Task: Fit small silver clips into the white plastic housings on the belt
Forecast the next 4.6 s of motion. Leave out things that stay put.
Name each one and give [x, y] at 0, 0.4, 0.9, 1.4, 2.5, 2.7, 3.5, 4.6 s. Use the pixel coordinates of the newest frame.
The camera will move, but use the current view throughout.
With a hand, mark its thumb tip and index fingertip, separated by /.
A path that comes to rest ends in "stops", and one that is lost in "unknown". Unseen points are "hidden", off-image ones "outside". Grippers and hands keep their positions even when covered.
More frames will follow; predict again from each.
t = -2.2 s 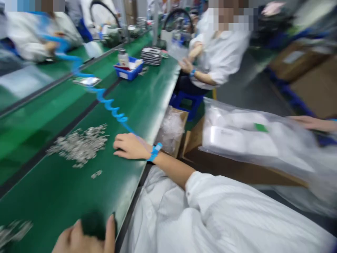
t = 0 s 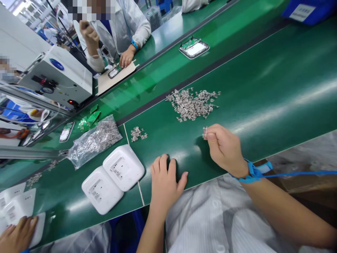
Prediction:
small silver clips: [205, 132] [202, 133] [197, 138] [185, 147] hidden hidden hidden hidden
left hand: [184, 172]/[175, 161] [183, 171]/[173, 156] [183, 171]/[173, 156] [183, 171]/[174, 156] [178, 170]/[175, 156] [177, 170]/[174, 157] [177, 168]/[174, 150] [164, 115]/[168, 117]
right hand: [209, 134]/[205, 138] [206, 135]/[203, 134] [203, 138]/[199, 140] [197, 137]/[196, 139] [183, 161]/[183, 162] [182, 162]/[182, 163] [179, 166]/[181, 170] [160, 113]/[171, 119]

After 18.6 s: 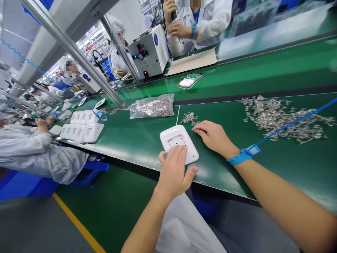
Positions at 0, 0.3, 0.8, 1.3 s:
white plastic housing: [179, 145] [165, 144] [144, 134] [145, 133]
left hand: [195, 165]/[189, 151] [172, 157]/[170, 148] [153, 141]/[147, 134] [157, 141]/[151, 136]
right hand: [196, 129]/[192, 132] [193, 132]/[190, 134] [191, 135]/[188, 135] [191, 135]/[188, 134]

